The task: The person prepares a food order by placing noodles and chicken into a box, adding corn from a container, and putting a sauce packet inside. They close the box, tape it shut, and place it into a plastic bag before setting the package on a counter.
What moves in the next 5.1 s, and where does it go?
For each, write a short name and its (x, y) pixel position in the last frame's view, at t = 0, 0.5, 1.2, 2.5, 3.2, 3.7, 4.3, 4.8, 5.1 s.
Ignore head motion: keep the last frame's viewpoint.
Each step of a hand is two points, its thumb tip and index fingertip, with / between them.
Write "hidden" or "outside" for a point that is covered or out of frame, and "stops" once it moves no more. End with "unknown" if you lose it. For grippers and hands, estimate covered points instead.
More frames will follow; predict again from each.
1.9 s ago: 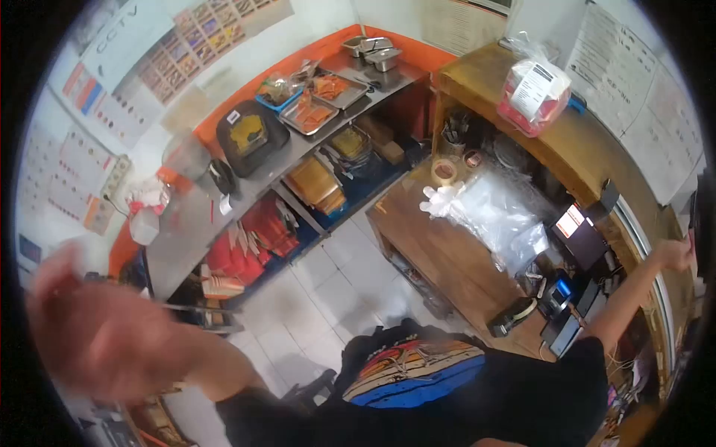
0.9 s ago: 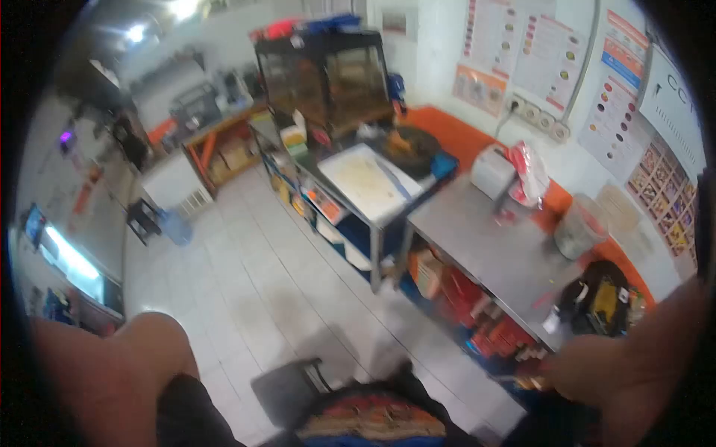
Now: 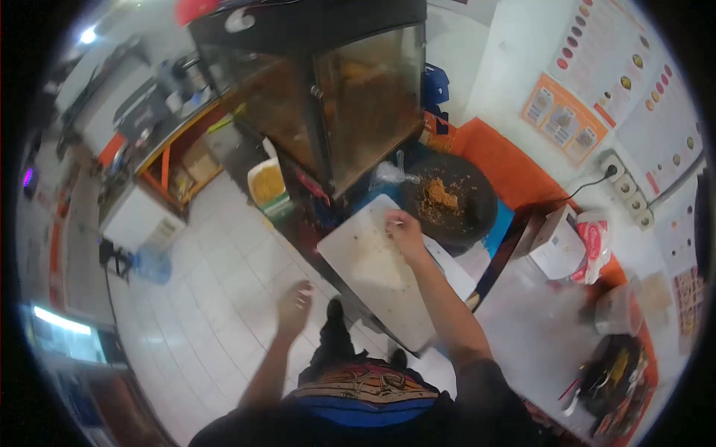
white paper takeaway box of noodles: (267, 183) (267, 183) (267, 183) (267, 183) (274, 193) (279, 200) (281, 206) (283, 213) (280, 218)
dark stone pestle: hidden hidden hidden (429, 161) (432, 155) (432, 173) (435, 178) (453, 175) (467, 187)
left hand: (308, 299)/(307, 286) (344, 208)/(345, 193) (370, 242)/(371, 240) (244, 170)/(241, 166) (253, 188)/(252, 190) (257, 199)/(259, 200) (265, 216)/(268, 211) (263, 224)/(271, 218) (257, 225)/(268, 219)
right hand: (386, 224)/(385, 215) (375, 196)/(380, 198) (412, 225)/(406, 216) (427, 182)/(432, 163) (428, 176)/(438, 161) (429, 183)/(441, 174) (433, 187)/(443, 179) (446, 184)/(462, 174) (463, 196)/(478, 189)

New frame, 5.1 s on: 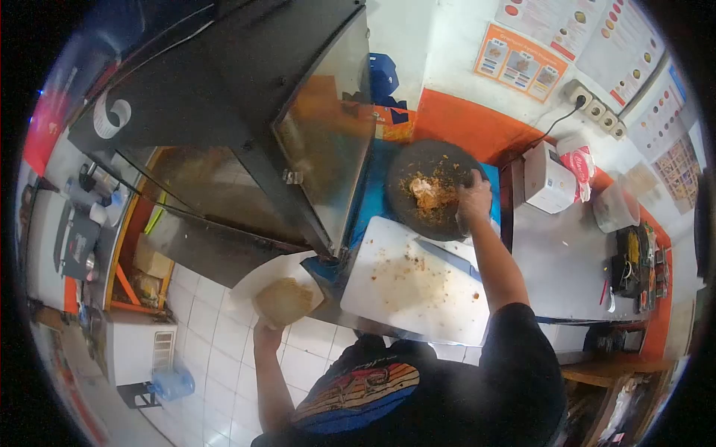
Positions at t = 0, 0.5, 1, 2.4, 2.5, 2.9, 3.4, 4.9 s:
white paper takeaway box of noodles: (283, 297) (331, 307) (374, 287) (376, 265) stops
smashed fried chicken piece: (426, 191) (416, 187) (429, 192) (393, 252) stops
dark stone pestle: (468, 180) (459, 197) stops
white printed order slip: (111, 116) (111, 116) (111, 116) (111, 116) (111, 116) (111, 116) (111, 116) (107, 207)
left hand: (268, 320)/(271, 305) (310, 332)/(315, 313) (358, 308)/(354, 299) (361, 293)/(346, 280) (377, 302)/(370, 289) (351, 293)/(352, 291) (101, 177)/(94, 162) (92, 229)/(95, 226)
right hand: (461, 186)/(473, 172) (403, 188)/(425, 177) (428, 191)/(434, 190) (402, 287)/(396, 272) (394, 310)/(386, 293) (444, 294)/(442, 268) (461, 263)/(470, 255) (390, 181)/(391, 185)

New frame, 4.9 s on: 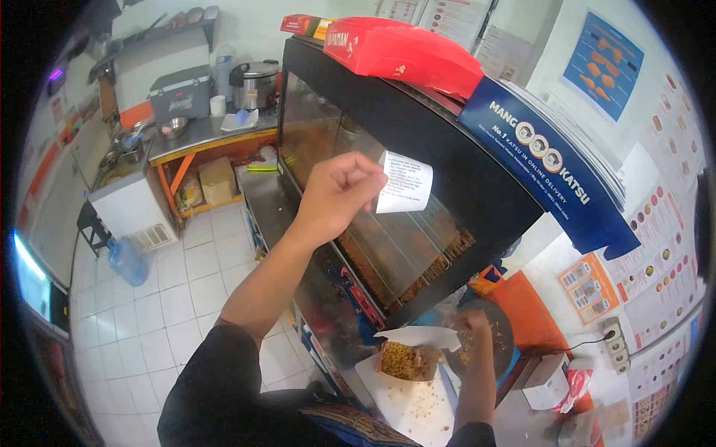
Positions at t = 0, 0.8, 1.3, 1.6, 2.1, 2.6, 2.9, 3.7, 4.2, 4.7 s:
white paper takeaway box of noodles: (411, 358) (411, 358) (411, 358) (407, 359) (402, 359) (397, 362) (398, 372) outside outside outside
smashed fried chicken piece: (424, 361) (424, 361) (424, 361) (424, 361) (423, 358) (425, 363) (430, 378) outside outside outside
white printed order slip: (404, 184) (457, 282) (474, 298) (478, 305) (491, 315) (521, 378) (534, 446) outside outside outside
left hand: (382, 179)/(382, 179) (441, 273)/(441, 271) (403, 321)/(405, 326) (383, 360)/(377, 351) (384, 360)/(381, 359) (375, 372)/(382, 364) (377, 397)/(377, 393) outside outside outside
right hand: (461, 314)/(460, 316) (466, 315)/(492, 296) (466, 319)/(487, 284) (469, 326)/(490, 292) (480, 338)/(500, 306) (507, 395)/(531, 370) outside/(540, 443) outside outside outside

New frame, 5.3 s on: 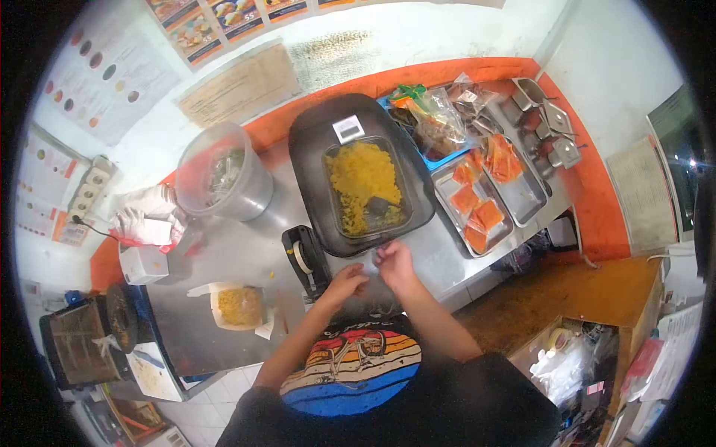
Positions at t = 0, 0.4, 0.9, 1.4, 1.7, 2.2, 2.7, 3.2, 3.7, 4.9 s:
black mesh food cover: (361, 173) (361, 141) (352, 87) (358, 94) (356, 92) (356, 91) stops
small metal scoop: (380, 208) (381, 199) (381, 188) (376, 196) (378, 206) (351, 204) (344, 211) (348, 209) (358, 209) (324, 201)
left hand: (366, 276)/(366, 269) (360, 199)/(373, 205) (333, 97)/(354, 109) (318, 127)/(340, 137) (313, 127)/(336, 135) (311, 126)/(331, 134) (315, 127)/(331, 134) (313, 123)/(332, 133) (313, 126)/(332, 132) (295, 123)/(320, 133)
right hand: (389, 251)/(389, 248) (392, 211)/(394, 206) (388, 205)/(390, 198) (380, 196)/(379, 194) (382, 205)/(385, 209) (361, 213)/(364, 212) (351, 217)/(354, 216) (359, 205)/(362, 209) (344, 227)/(347, 222) (340, 207)/(340, 205)

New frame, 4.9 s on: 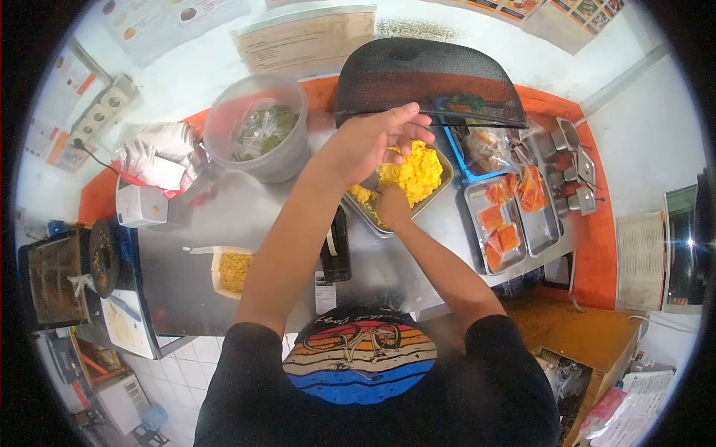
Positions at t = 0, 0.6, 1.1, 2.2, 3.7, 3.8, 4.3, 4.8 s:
black mesh food cover: (430, 83) (428, 81) (426, 80) (415, 96) (414, 175) (415, 178) (405, 182) (405, 182)
small metal scoop: (370, 187) (366, 186) (381, 201) (270, 276) (404, 197) (404, 197) (404, 197) hidden
left hand: (411, 106)/(425, 125) (409, 104)/(424, 121) (410, 103)/(423, 119) (410, 132)/(419, 142) (399, 262)/(404, 260) (400, 266)/(403, 265) (405, 283)/(408, 280) (367, 383)/(372, 376)
right hand: (381, 196)/(380, 193) (377, 196)/(379, 197) (386, 195)/(385, 202) (265, 292)/(270, 293) (420, 235)/(411, 230) (435, 246)/(430, 235) (458, 301)/(457, 288) (401, 425)/(406, 417)

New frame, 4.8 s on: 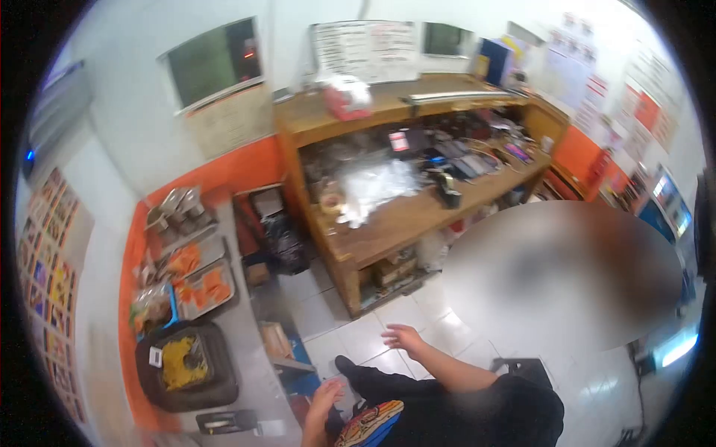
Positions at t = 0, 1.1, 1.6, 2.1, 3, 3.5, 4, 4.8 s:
left hand: (339, 385)/(339, 380) (509, 401)/(505, 397) (558, 391)/(553, 390) unknown
right hand: (392, 332)/(388, 327) (589, 444)/(586, 444) (617, 428)/(612, 427) unknown

